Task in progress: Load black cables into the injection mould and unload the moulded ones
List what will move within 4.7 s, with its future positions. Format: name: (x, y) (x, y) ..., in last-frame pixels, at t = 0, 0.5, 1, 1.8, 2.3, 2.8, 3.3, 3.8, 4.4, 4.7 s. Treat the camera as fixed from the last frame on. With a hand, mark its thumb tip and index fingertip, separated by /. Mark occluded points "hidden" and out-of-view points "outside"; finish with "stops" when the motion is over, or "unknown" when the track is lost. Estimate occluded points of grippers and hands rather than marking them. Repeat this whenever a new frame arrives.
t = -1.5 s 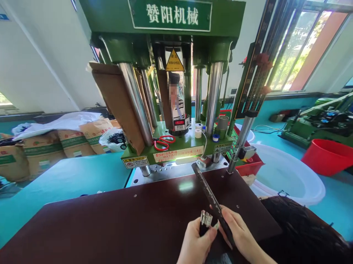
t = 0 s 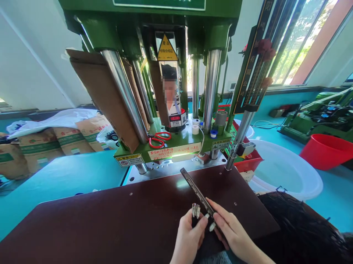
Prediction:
bundle of black cables with metal plugs: (197, 216) (196, 212) (195, 214) (189, 216) (196, 221) (195, 221) (195, 228) (193, 221) (192, 225) (191, 225)
dark metal fixture bar: (203, 202) (206, 201) (204, 202) (203, 202) (201, 204) (201, 203) (199, 208) (200, 204) (198, 208) (197, 208)
left hand: (206, 211)/(201, 220) (205, 206)/(200, 215) (203, 207)/(196, 217) (183, 193)/(183, 205) (197, 203)/(192, 210) (170, 195)/(173, 204) (185, 199)/(188, 209) (174, 195)/(174, 204) (180, 200)/(176, 209) (179, 199)/(176, 207)
right hand: (213, 212)/(206, 199) (216, 209)/(208, 198) (215, 212)/(206, 201) (214, 210)/(206, 200) (212, 213)/(204, 202) (214, 212)/(205, 202) (212, 216)/(203, 206) (214, 213)/(205, 203) (213, 217)/(204, 207) (213, 216)/(204, 207)

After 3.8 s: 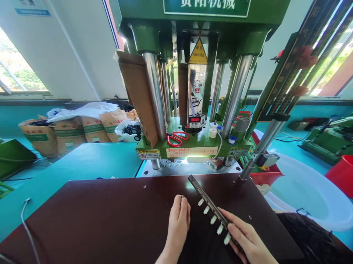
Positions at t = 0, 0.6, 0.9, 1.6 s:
left hand: (187, 196)/(186, 205) (193, 202)/(189, 210) (193, 200)/(188, 209) (183, 191)/(183, 201)

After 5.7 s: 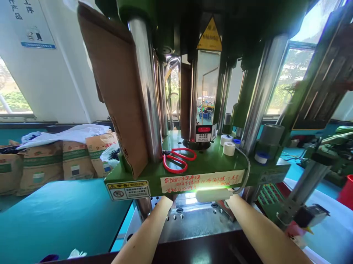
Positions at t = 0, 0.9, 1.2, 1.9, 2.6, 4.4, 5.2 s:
dark metal fixture bar: hidden (198, 208) (215, 240) outside outside outside outside
black plastic runner: hidden (205, 228) outside hidden hidden hidden hidden
row of black moulded connectors: hidden (201, 218) (219, 258) hidden outside hidden hidden

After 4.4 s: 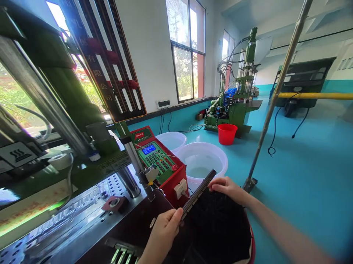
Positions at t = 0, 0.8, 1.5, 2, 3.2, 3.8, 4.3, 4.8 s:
dark metal fixture bar: (197, 195) (197, 197) (201, 195) (198, 199) (205, 202) (201, 199) (204, 193) (199, 191)
left hand: (181, 207)/(180, 226) (180, 208)/(179, 227) (186, 207)/(180, 226) (181, 211)/(176, 229) (194, 215)/(188, 233) (188, 207)/(185, 226) (193, 205)/(189, 224) (186, 203)/(182, 222)
right hand: (212, 185)/(207, 187) (216, 187)/(215, 188) (211, 204)/(212, 205) (219, 179)/(219, 180) (206, 210)/(198, 208) (218, 191)/(214, 190) (202, 211)/(195, 208) (218, 203)/(217, 202)

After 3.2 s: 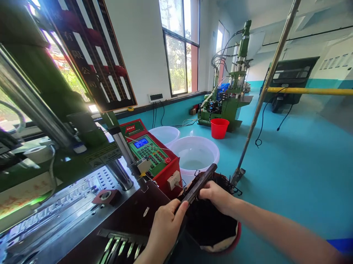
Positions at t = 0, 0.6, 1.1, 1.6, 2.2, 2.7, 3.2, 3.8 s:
dark metal fixture bar: (197, 188) (194, 186) (196, 180) (191, 179) (194, 182) (190, 187) (156, 215) outside
left hand: (187, 201)/(181, 217) (181, 194)/(178, 211) (185, 192)/(182, 209) (179, 191)/(175, 208) (181, 196)/(182, 212) (179, 199)/(176, 215) (131, 235)/outside outside
right hand: (198, 196)/(190, 195) (210, 180)/(206, 179) (194, 197)/(188, 194) (210, 190)/(209, 189) (187, 205)/(184, 211) (197, 216)/(196, 215) (208, 180)/(206, 183) (101, 246)/(94, 246)

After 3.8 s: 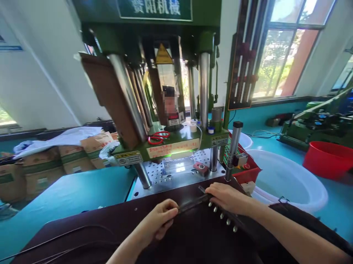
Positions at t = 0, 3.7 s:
bundle of black cables with metal plugs: (220, 220) (182, 184)
left hand: (180, 207)/(177, 214) (178, 197)/(176, 190)

